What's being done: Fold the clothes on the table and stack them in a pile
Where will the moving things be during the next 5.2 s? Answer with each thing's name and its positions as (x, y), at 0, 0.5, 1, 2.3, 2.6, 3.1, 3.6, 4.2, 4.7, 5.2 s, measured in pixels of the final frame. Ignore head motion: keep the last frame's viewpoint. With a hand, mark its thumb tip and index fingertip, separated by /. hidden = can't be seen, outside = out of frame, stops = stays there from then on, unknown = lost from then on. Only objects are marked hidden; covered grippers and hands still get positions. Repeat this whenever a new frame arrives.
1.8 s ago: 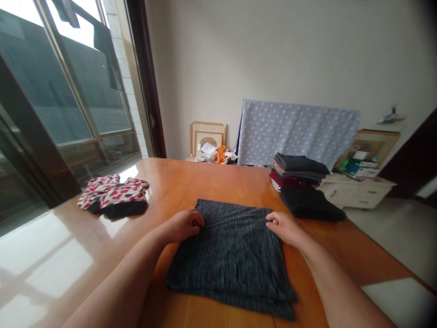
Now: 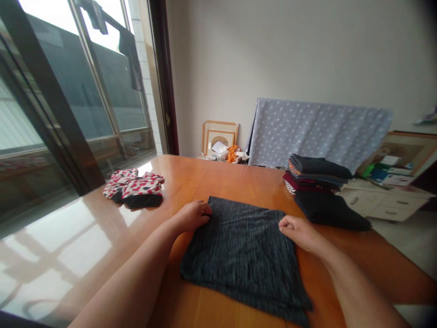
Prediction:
dark gray heathered garment: (243, 252) (243, 251) (240, 249) (240, 248) (239, 247) (239, 246) (239, 246) (236, 246) (241, 253) (242, 254)
left hand: (205, 219)/(211, 216) (206, 220)/(211, 218) (209, 216)/(211, 215) (205, 206)/(205, 205) (209, 205)/(209, 203) (207, 222)/(207, 220) (214, 204)/(218, 196) (214, 201)/(217, 196) (210, 205)/(214, 204) (206, 209)/(210, 207)
right hand: (282, 229)/(281, 230) (281, 231)/(280, 230) (288, 221)/(287, 223) (285, 218)/(284, 209) (287, 214)/(286, 207) (279, 221)/(276, 215) (280, 216)/(278, 204) (282, 218)/(279, 211) (293, 227)/(289, 224) (296, 226)/(294, 223)

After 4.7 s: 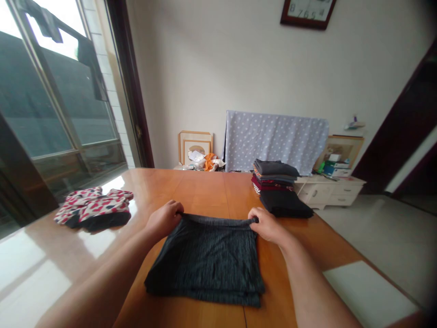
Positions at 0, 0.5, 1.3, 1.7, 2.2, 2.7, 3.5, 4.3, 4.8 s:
dark gray heathered garment: (210, 258) (210, 258) (210, 261) (213, 260) (209, 262) (210, 260) (208, 258) (205, 256) (188, 255)
left hand: (180, 216)/(184, 214) (175, 220)/(180, 218) (184, 234)/(181, 238) (157, 219)/(159, 217) (181, 239)/(183, 238) (182, 239)/(182, 238) (168, 233)/(165, 231) (246, 299)/(249, 294) (207, 280)/(209, 249)
right hand: (255, 225)/(251, 222) (256, 224)/(254, 221) (249, 228)/(252, 222) (249, 228)/(252, 229) (249, 232)/(253, 231) (244, 232)/(252, 234) (247, 233)/(247, 231) (248, 234)/(249, 231) (226, 222)/(225, 218)

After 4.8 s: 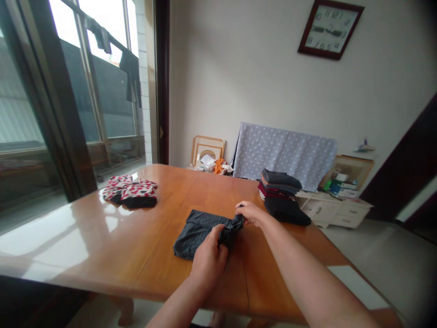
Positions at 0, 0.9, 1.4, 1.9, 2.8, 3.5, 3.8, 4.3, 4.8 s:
dark gray heathered garment: (206, 233) (200, 240) (201, 237) (218, 242) (218, 243) (217, 242) (217, 239) (217, 239) (221, 239)
left hand: (222, 249)/(224, 228) (185, 250)/(185, 246) (185, 248)/(185, 246) (201, 227)/(206, 226) (198, 227)/(200, 224) (199, 217)/(197, 222) (199, 221)/(198, 221) (198, 218)/(197, 219) (209, 222)/(210, 218)
right hand: (236, 214)/(235, 211) (191, 205)/(196, 211) (215, 219)/(215, 221) (245, 245)/(246, 248) (235, 223)/(235, 220) (229, 224)/(230, 220) (231, 217)/(231, 221) (231, 218)/(232, 220) (232, 216)/(228, 215)

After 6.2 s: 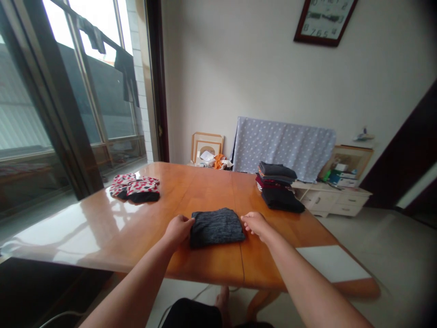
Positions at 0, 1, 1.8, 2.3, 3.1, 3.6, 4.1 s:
dark gray heathered garment: (216, 228) (218, 227) (217, 228) (217, 227) (229, 217) (276, 193) (285, 191)
left hand: (195, 219)/(191, 227) (197, 214)/(197, 210) (195, 215)/(192, 218) (198, 223)/(193, 224) (211, 208)/(209, 208) (259, 185)/(257, 186) (271, 184)/(267, 185)
right hand: (241, 218)/(243, 223) (236, 210)/(234, 207) (238, 214)/(239, 220) (232, 221)/(235, 218) (247, 209)/(248, 214) (291, 189)/(291, 193) (297, 186)/(298, 188)

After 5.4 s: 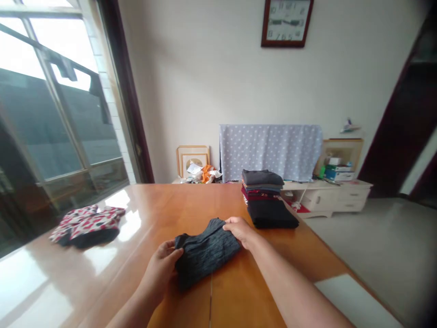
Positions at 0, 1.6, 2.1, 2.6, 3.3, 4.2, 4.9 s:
dark gray heathered garment: (206, 251) (166, 279) (193, 297) (200, 297) (206, 294) (203, 284) (195, 294)
left hand: (184, 248)/(183, 243) (132, 286)/(143, 281) (142, 280)/(142, 275) (148, 279)/(150, 267) (184, 261)/(192, 253) (183, 226)/(189, 225) (164, 258)/(172, 254)
right hand: (225, 228)/(223, 228) (191, 242)/(194, 243) unknown

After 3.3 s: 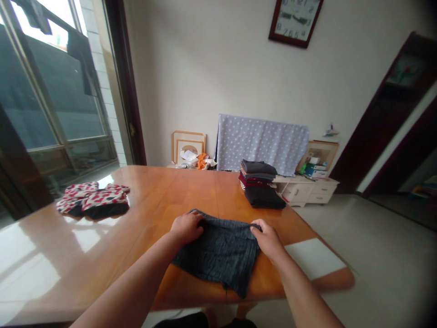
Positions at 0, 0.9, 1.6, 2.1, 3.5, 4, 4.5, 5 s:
dark gray heathered garment: (218, 251) (215, 244) (212, 249) (212, 250) (203, 240) (206, 246) stops
left hand: (199, 228)/(204, 222) (195, 202)/(199, 201) (183, 225)/(188, 223) (194, 216)/(192, 214) (229, 254)/(223, 262) (239, 274)/(234, 277) (232, 248)/(234, 239) (237, 248)/(235, 248)
right hand: (253, 228)/(250, 227) (256, 219)/(253, 217) (257, 242)/(253, 240) (255, 228)/(252, 225) (258, 250)/(250, 254) (269, 241)/(266, 243) (253, 240)/(248, 238) (255, 249)/(248, 248)

